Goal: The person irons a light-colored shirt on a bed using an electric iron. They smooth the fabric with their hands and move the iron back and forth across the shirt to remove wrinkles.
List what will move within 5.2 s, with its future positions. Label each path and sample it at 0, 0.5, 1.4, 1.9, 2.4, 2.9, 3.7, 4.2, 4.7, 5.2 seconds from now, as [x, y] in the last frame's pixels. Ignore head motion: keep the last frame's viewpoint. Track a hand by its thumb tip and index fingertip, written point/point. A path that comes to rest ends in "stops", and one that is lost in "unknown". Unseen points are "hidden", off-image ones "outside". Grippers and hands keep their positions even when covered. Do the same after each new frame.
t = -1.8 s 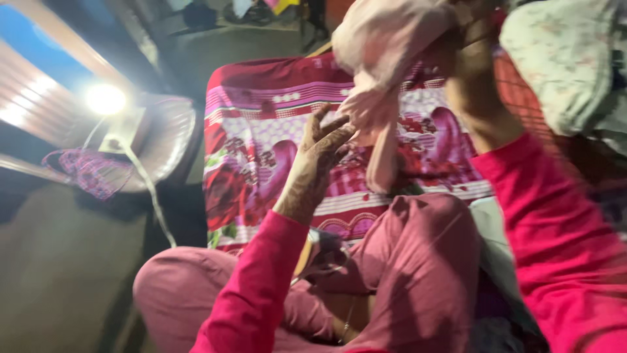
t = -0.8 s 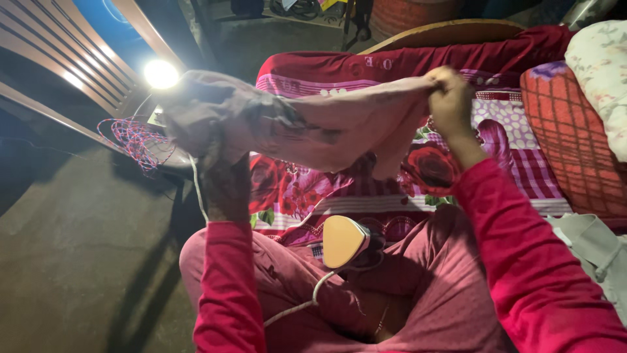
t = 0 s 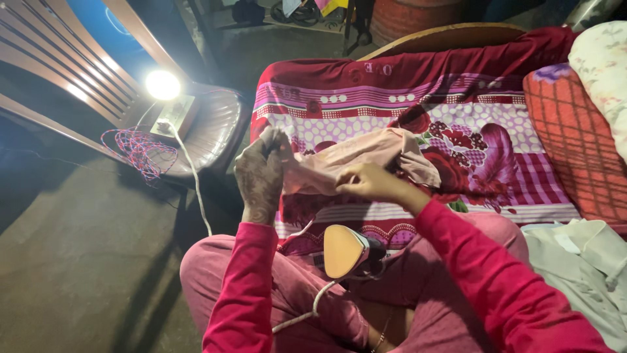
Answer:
light pink T-shirt: [358, 157] [298, 148] [284, 162] [259, 170] [255, 177] [346, 144] [350, 125] [342, 141] [350, 131] [348, 145]
left hand: [277, 140]/[276, 131] [212, 115]/[212, 91] [116, 149]/[86, 130] [136, 140]/[131, 115] [86, 153]/[77, 132] [126, 140]/[90, 124] [263, 115]/[249, 105] [288, 209]/[267, 212] [270, 185]/[265, 174] [279, 206]/[270, 196]
right hand: [342, 191]/[341, 187] [396, 140]/[395, 135] outside/[609, 99] [357, 201]/[357, 179] [434, 145]/[425, 133] outside [458, 123]/[465, 116] [436, 164]/[446, 162] [470, 143]/[463, 131] [471, 167]/[474, 162]

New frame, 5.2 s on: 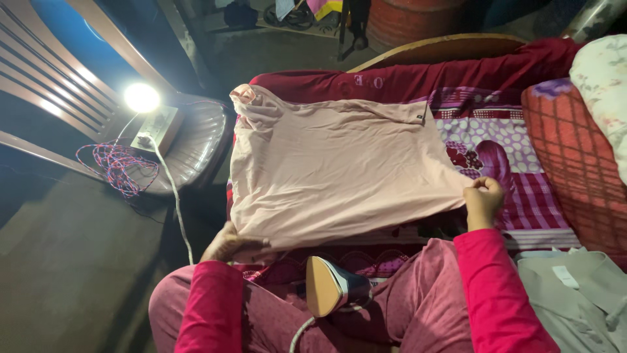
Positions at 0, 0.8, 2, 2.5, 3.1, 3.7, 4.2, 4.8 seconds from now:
light pink T-shirt: [338, 169] [333, 186] [335, 185] [342, 175] [340, 178] [340, 175] [336, 174] [345, 176]
dark blue electric iron: [335, 286] [335, 286] [335, 286] [335, 286] [335, 286] [330, 281] [331, 218] [305, 206]
left hand: [263, 238]/[254, 225] [262, 260]/[239, 231] [257, 245]/[246, 232] [263, 239]/[253, 229] [272, 254]/[255, 243] [272, 264]/[258, 242] [267, 248]/[257, 237] [305, 270]/[306, 265]
right hand: [471, 190]/[475, 185] [425, 191]/[431, 181] [438, 204]/[455, 199] [452, 217]/[459, 201] [440, 211]/[439, 198] [345, 292]/[341, 279] [339, 229]/[335, 219] [300, 190]/[311, 202]

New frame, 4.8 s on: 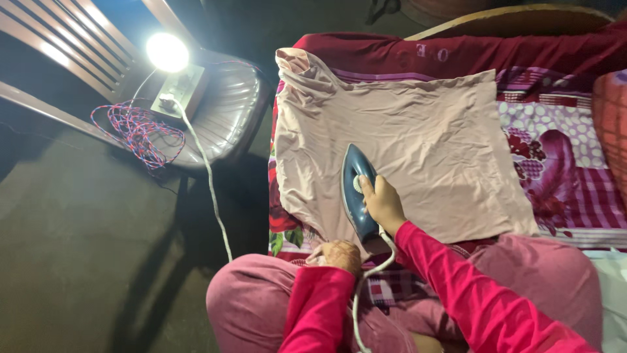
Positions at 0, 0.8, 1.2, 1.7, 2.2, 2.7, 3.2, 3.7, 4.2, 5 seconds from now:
dark blue electric iron: [362, 194] [355, 158] [375, 226] [375, 202] [378, 133] [387, 183] [401, 227] [399, 159] [406, 152] [429, 217]
left hand: [351, 260]/[351, 254] [353, 248]/[350, 245] [346, 227]/[331, 215] [340, 219]/[324, 202] [341, 205]/[322, 191] [338, 215]/[321, 200] [338, 219]/[320, 203] [344, 213]/[326, 199] [343, 214]/[327, 195] [340, 222]/[325, 204]
right hand: [360, 177]/[368, 190] [350, 131]/[364, 142] [370, 202]/[380, 210] [379, 177]/[381, 191] [385, 104]/[386, 125] [386, 155]/[393, 166] [408, 199]/[406, 212] [411, 128]/[406, 148] [405, 122]/[409, 142] [439, 188]/[430, 204]

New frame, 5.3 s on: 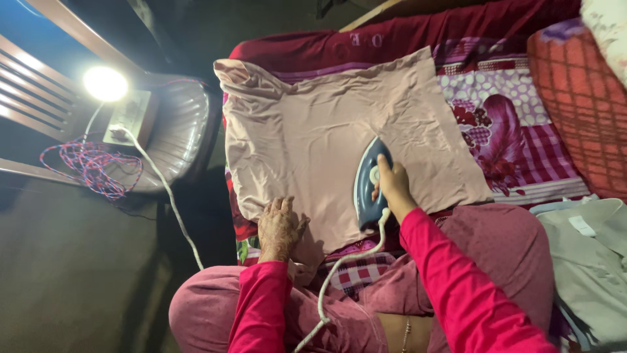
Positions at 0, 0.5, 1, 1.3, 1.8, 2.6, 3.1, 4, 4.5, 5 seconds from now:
dark blue electric iron: [372, 182] [371, 140] [381, 159] [389, 188] [387, 204] [390, 150] [396, 187] [394, 193] stops
left hand: [307, 222]/[290, 196] [310, 215]/[285, 184] [308, 221]/[283, 191] [305, 228]/[279, 197] [306, 226]/[281, 196] [310, 220]/[285, 191] [308, 226]/[282, 196] [267, 232]/[247, 202] [290, 239]/[279, 210] [293, 238]/[282, 209]
right hand: [381, 155]/[379, 175] [373, 109]/[373, 129] [379, 129]/[383, 148] [389, 160]/[392, 179] [399, 175]/[393, 191] [398, 118]/[396, 136] [397, 158]/[397, 176] [469, 179]/[490, 165] [477, 179]/[474, 165] [481, 169]/[482, 164]

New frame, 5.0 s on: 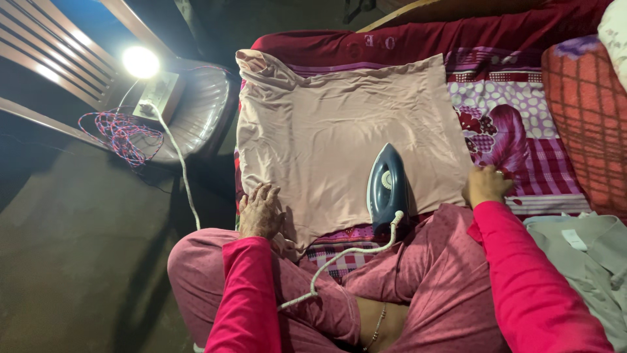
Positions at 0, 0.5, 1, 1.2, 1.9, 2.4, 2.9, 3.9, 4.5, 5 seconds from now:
dark blue electric iron: [388, 187] [388, 187] [389, 185] [400, 172] stops
right hand: [476, 174]/[478, 170] [419, 174]/[416, 178] [406, 172]/[398, 176] [420, 167]/[409, 168] [414, 167]/[420, 159] [413, 168]/[420, 158] [413, 170]/[418, 157] [409, 173]/[415, 157] [414, 167]/[419, 162] [411, 159]/[420, 160]

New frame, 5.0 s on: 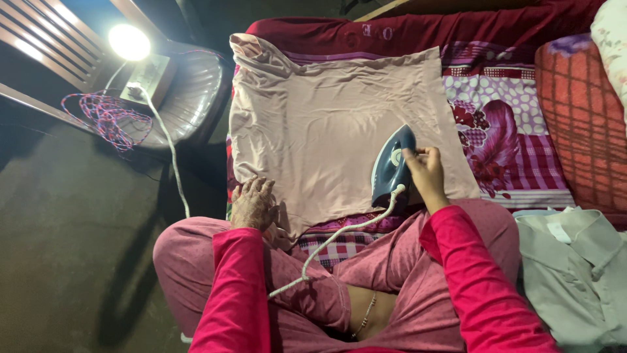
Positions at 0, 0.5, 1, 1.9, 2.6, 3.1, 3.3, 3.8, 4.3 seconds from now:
dark blue electric iron: [393, 167] [390, 153] [409, 148] [401, 151] [410, 157] [394, 179] [399, 169] [419, 149] [399, 180]
left hand: [276, 209]/[271, 181] [270, 200]/[259, 168] [263, 201]/[254, 174] [265, 207]/[248, 169] [268, 209]/[249, 170] stops
right hand: [408, 153]/[417, 154] [399, 131]/[403, 141] [415, 125]/[424, 136] [414, 127]/[408, 140] [420, 132]/[417, 146] [407, 156]/[404, 165] [417, 143]/[412, 149] [436, 122]/[431, 136] [413, 157]/[411, 163]

